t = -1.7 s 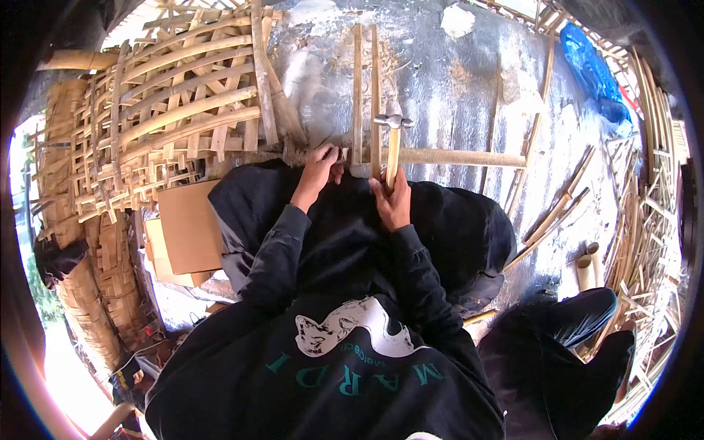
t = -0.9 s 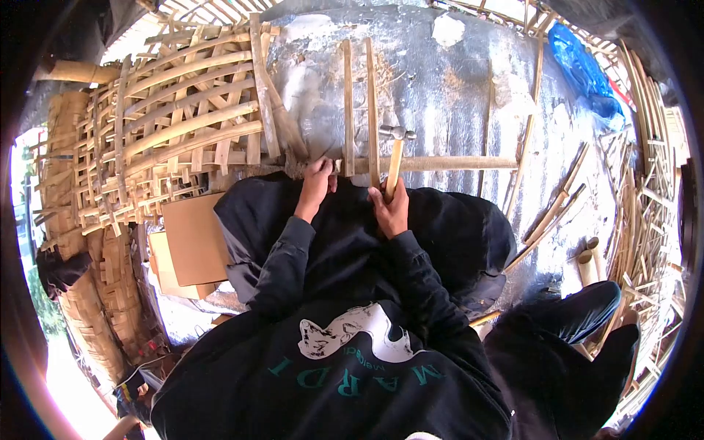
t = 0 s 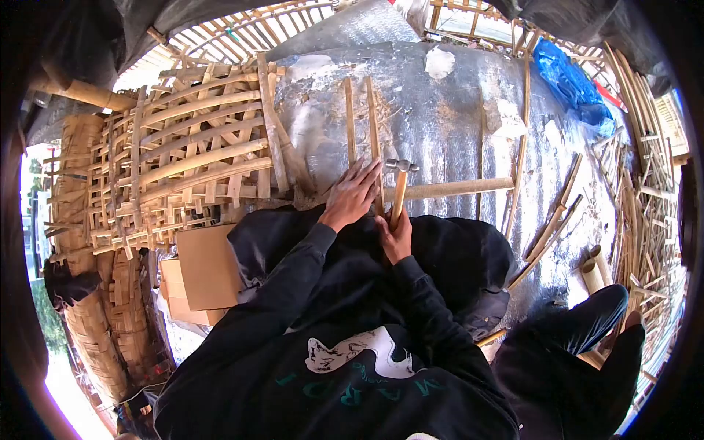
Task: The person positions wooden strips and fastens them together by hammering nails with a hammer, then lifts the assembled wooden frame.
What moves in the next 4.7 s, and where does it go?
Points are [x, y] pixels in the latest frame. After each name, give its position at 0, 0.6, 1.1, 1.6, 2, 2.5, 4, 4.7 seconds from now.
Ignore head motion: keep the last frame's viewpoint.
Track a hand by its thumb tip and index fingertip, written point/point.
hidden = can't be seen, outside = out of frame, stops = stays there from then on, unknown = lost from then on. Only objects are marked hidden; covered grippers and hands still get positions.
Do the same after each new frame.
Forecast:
hammer with wooden handle: [399, 189] [399, 189] [400, 189] [411, 189] [394, 204] stops
right hand: [376, 215]/[388, 215] [378, 213]/[389, 215] [378, 213]/[388, 213] [406, 216]/[413, 220] [400, 230]/[408, 228] stops

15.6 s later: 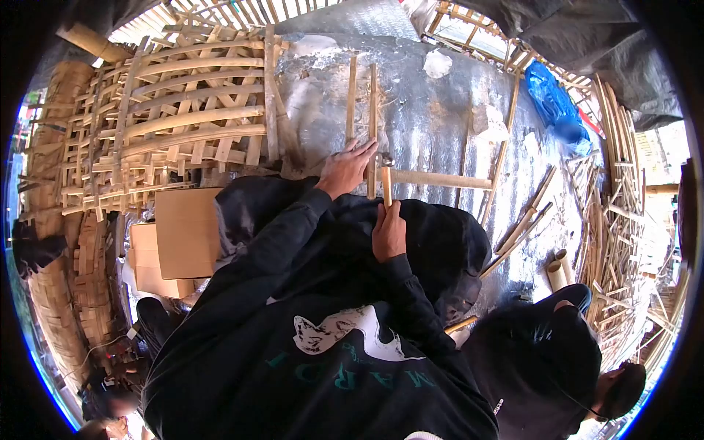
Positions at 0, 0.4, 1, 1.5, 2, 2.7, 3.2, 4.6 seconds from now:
right hand: [378, 206]/[385, 212] [381, 207]/[390, 211] [388, 207]/[397, 211] [391, 202]/[400, 206] [388, 202]/[396, 207] [383, 205]/[392, 208] [389, 199]/[398, 204] [384, 200]/[392, 205]

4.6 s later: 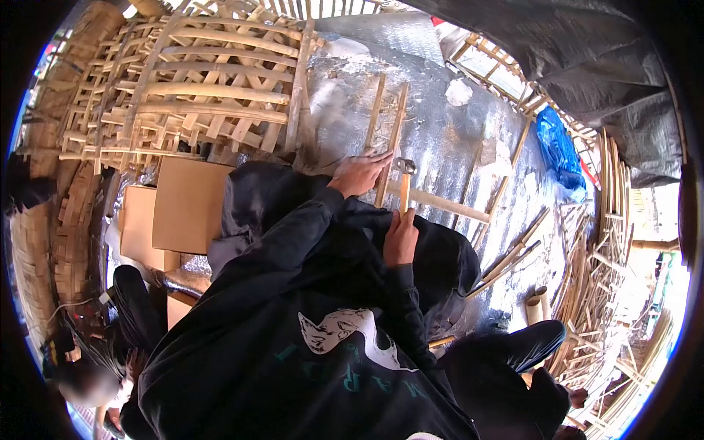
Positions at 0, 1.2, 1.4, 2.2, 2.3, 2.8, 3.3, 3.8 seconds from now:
hammer with wooden handle: [405, 188] [431, 222] [436, 226] [436, 229] [437, 229] [432, 225] [433, 221] [426, 221]
bamboo pole frame with two cross strips: [418, 196] [418, 198] [418, 195] [365, 107] [361, 124] [354, 147] [349, 155] [351, 159]
left hand: [377, 171]/[393, 157] [401, 199]/[406, 182] [397, 198]/[409, 183] [355, 100]/[365, 96] [350, 118]/[358, 112] [354, 148]/[356, 141] [356, 158]/[351, 148] [341, 164]/[336, 160]
right hand: [393, 210]/[399, 216] [417, 234]/[413, 243] [421, 237]/[420, 246] [419, 250]/[421, 251] [419, 250]/[421, 249] [413, 247]/[420, 248] [414, 245]/[420, 244] [410, 240]/[416, 245]

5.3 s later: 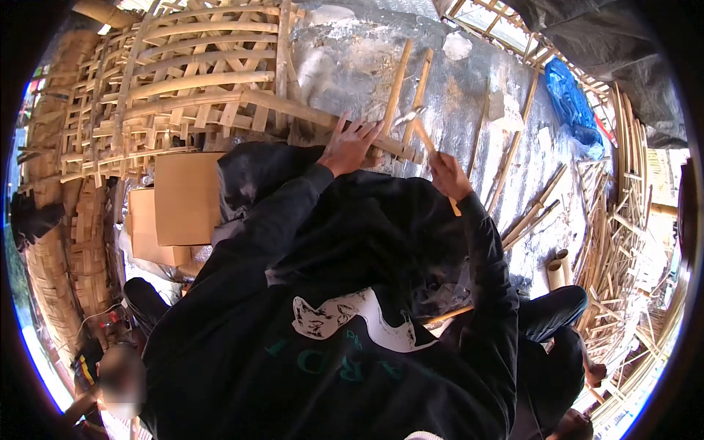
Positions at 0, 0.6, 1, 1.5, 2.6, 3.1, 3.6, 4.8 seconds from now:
hammer with wooden handle: [425, 139] [410, 151] [411, 151] [420, 132] [400, 155] [403, 161] [385, 166] [391, 167]
left hand: [382, 159]/[382, 120] [384, 162]/[383, 121] [384, 161]/[383, 119] [385, 161]/[383, 120] [381, 172]/[383, 119] stops
right hand: [432, 155]/[431, 171] [418, 165]/[424, 169] [418, 168]/[426, 169] [417, 158]/[423, 160] [400, 180]/[410, 181] [395, 181]/[404, 184] [384, 190]/[393, 192] [388, 188]/[395, 193]

